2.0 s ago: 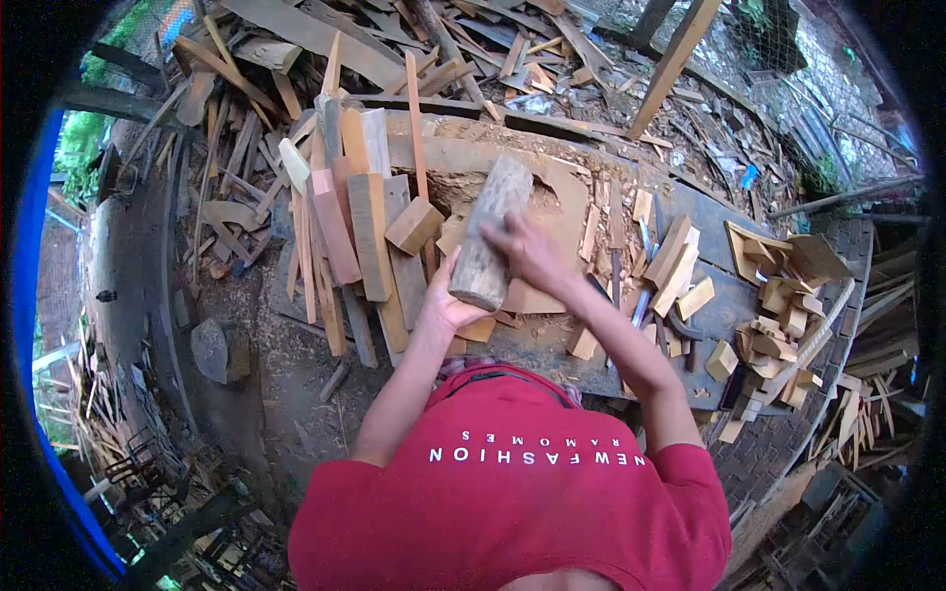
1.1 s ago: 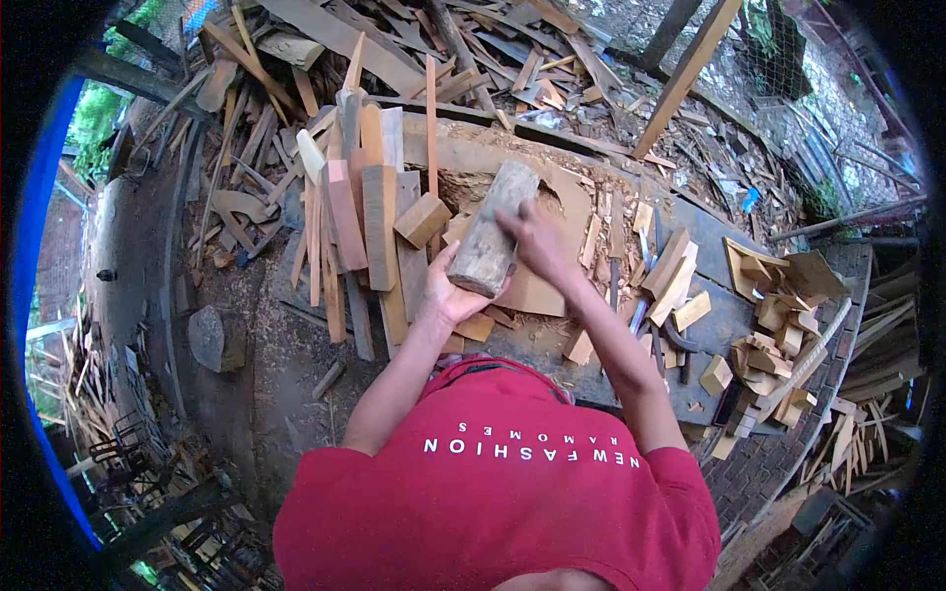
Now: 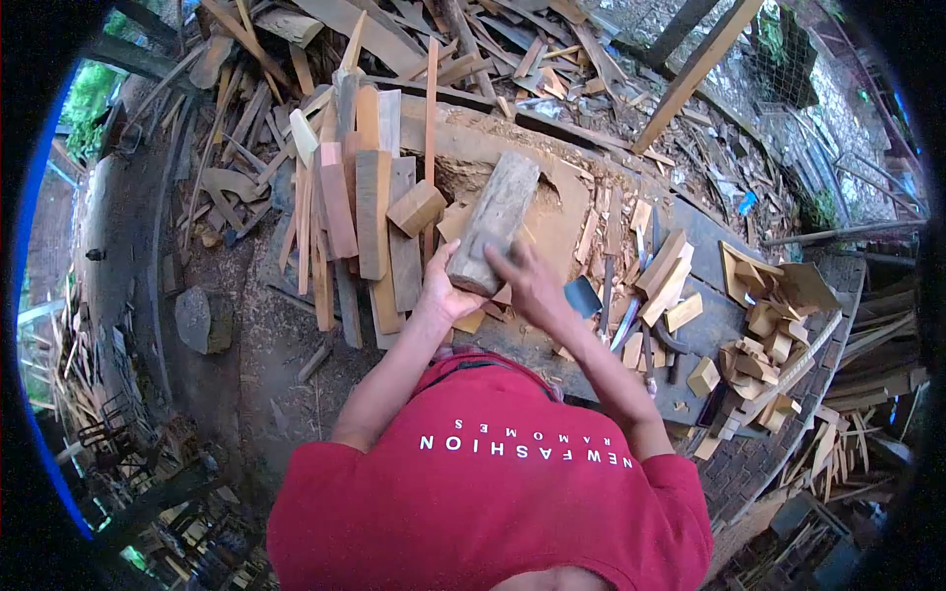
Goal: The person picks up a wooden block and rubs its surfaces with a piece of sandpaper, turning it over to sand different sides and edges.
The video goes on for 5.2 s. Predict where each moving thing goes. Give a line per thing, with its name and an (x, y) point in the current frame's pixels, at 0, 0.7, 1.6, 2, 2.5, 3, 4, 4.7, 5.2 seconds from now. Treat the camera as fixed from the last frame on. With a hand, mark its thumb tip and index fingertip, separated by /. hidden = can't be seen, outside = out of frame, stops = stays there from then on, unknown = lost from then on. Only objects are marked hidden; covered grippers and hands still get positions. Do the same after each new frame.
small grey piece of sandpaper: (495, 250) (520, 179) (534, 171) (488, 283) (521, 185) (503, 240) (497, 219) (516, 152) (467, 250)
right hand: (517, 276)/(491, 249) (533, 200)/(515, 177) (541, 196)/(531, 170) (513, 317)/(490, 287) (534, 204)/(513, 181) (520, 262)/(496, 234) (515, 241)/(491, 220) (528, 162)/(513, 147) (504, 275)/(467, 253)

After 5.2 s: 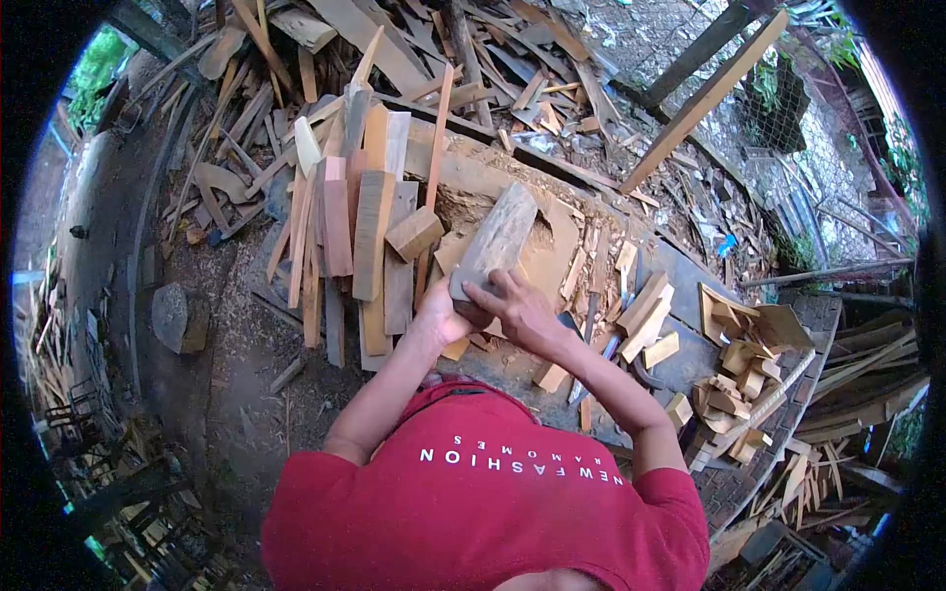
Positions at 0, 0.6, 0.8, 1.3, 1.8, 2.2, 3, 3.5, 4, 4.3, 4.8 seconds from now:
weathered grey wooden block: (495, 250) (493, 255) (495, 255) (494, 258) (493, 260) (489, 257) (497, 248) (499, 253) (509, 271) (513, 276) (523, 285)
small grey piece of sandpaper: (469, 282) (508, 207) (489, 252) (517, 185) (477, 279) (470, 278) (469, 277) (477, 280) (500, 293) (510, 297) (520, 304)
left hand: (458, 269)/(486, 267) (461, 264)/(487, 266) (462, 264)/(487, 264) (464, 267)/(487, 265) (457, 267)/(485, 264) (457, 270)/(484, 268) (453, 267)/(478, 266) (457, 267)/(488, 269) (475, 282)/(506, 280) (487, 287)/(515, 280) (499, 292)/(524, 286)
right hand: (501, 309)/(469, 285) (520, 231)/(502, 209) (510, 277)/(487, 250) (528, 206)/(515, 188) (496, 308)/(479, 279) (482, 314)/(473, 277) (474, 316)/(472, 277) (485, 320)/(476, 279) (509, 331)/(504, 294) (520, 326)/(514, 298) (535, 332)/(525, 305)

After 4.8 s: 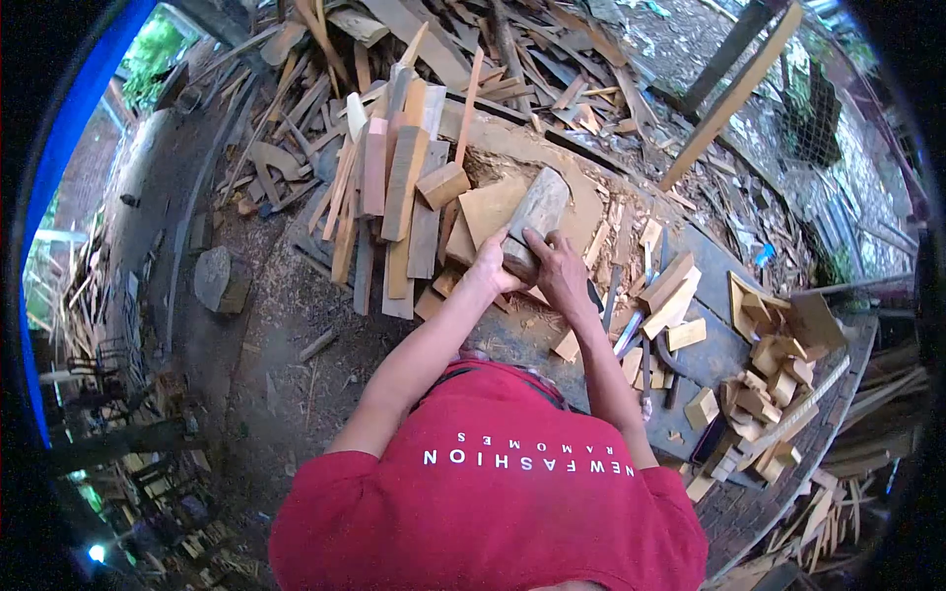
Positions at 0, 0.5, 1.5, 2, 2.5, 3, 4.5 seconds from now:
weathered grey wooden block: (534, 223) (528, 217) (522, 209) (518, 213) (523, 201) (523, 203) (518, 214)
small grey piece of sandpaper: (526, 232) (520, 224) (518, 204) (538, 155) (501, 227) (502, 234) (536, 159)
left hand: (510, 227)/(536, 226) (500, 219)/(525, 220) (492, 212)/(517, 219) stops
right hand: (540, 262)/(531, 232) (537, 252)/(522, 222) (532, 231)/(517, 204) (549, 171)/(539, 160) (518, 264)/(499, 232) (518, 266)/(503, 236) (549, 177)/(537, 164)

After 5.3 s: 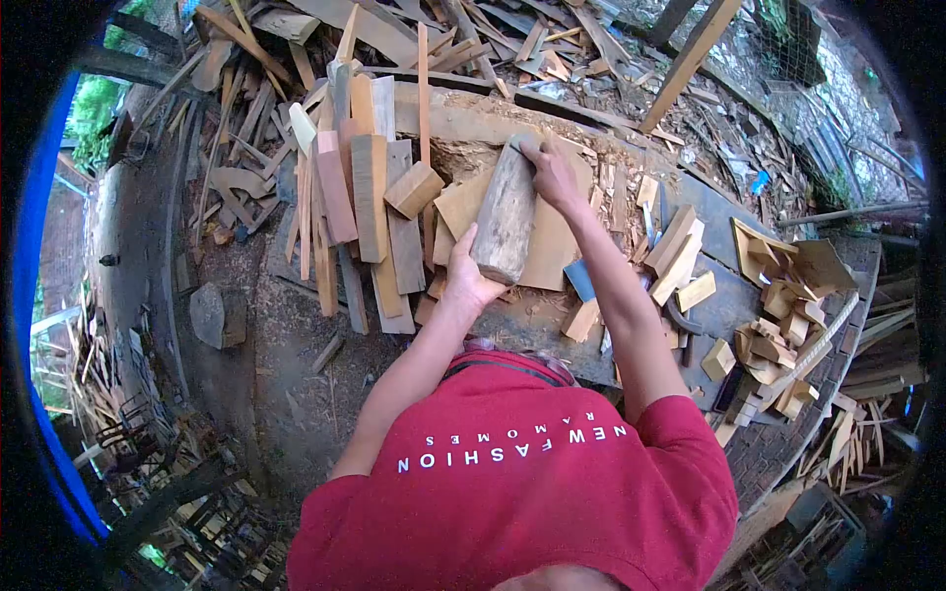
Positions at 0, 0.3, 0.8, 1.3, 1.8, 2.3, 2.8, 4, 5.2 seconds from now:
small grey piece of sandpaper: (525, 145) (508, 239) (534, 147) (495, 267) (488, 260) (480, 252) (510, 154) (519, 150) (507, 243)
right hand: (539, 167)/(522, 146) (529, 264)/(507, 241) (543, 165)/(527, 144) (520, 294)/(493, 272) (515, 284)/(486, 266) (503, 283)/(478, 261) (525, 176)/(506, 160) (536, 175)/(518, 155) (527, 267)/(510, 239)

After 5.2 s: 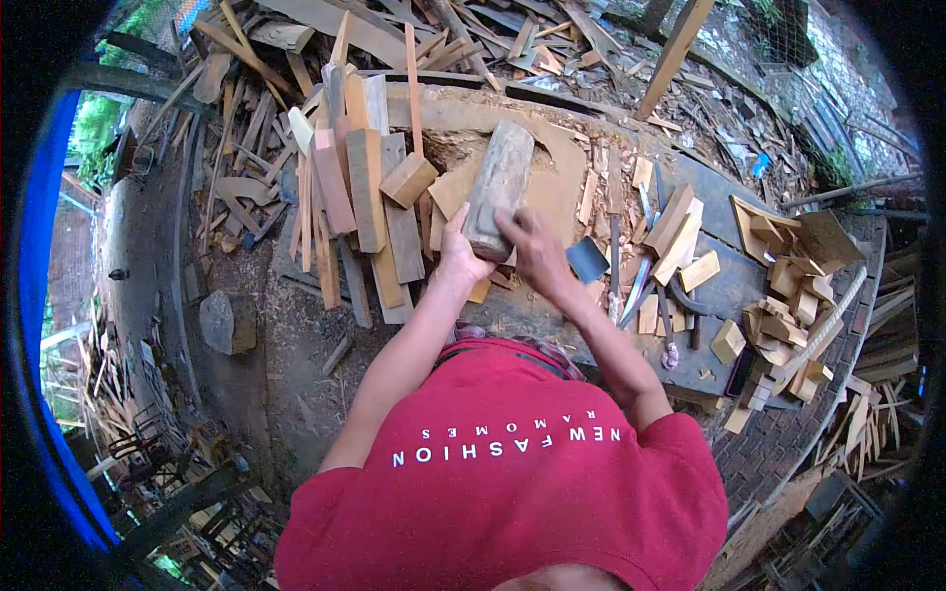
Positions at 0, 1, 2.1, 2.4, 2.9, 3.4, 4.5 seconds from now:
small grey piece of sandpaper: (497, 220) (503, 213) (504, 199) (519, 133) (478, 230) (499, 131) (482, 188)
right hand: (519, 243)/(499, 215) (529, 240)/(512, 211) (531, 225)/(508, 200) (534, 150)/(522, 130) (510, 250)/(482, 226) (516, 148)/(499, 133) (509, 211)/(485, 191)

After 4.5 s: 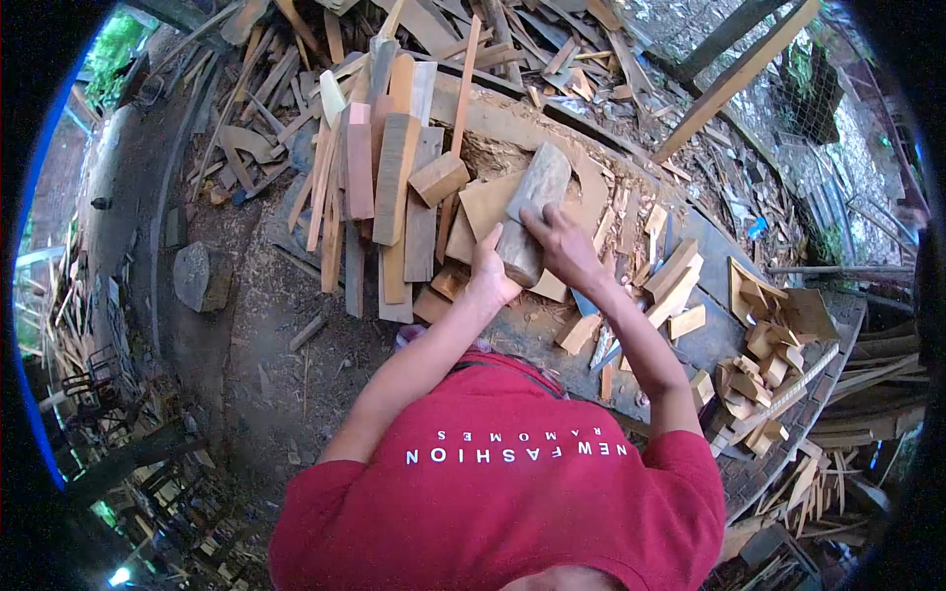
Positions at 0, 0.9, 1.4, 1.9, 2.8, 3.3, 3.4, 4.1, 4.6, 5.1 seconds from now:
small grey piece of sandpaper: (523, 210) (517, 232) (502, 244) (507, 254) (546, 171) (552, 143) (552, 143) (564, 154) (538, 202) (536, 202)
right hand: (544, 239)/(525, 214) (540, 264)/(520, 229) (524, 274)/(499, 246) (532, 286)/(501, 258) (552, 194)/(532, 170) (563, 162)/(543, 141) (564, 161)/(546, 140) (571, 177)/(556, 147) (562, 225)/(533, 198) (552, 228)/(529, 202)

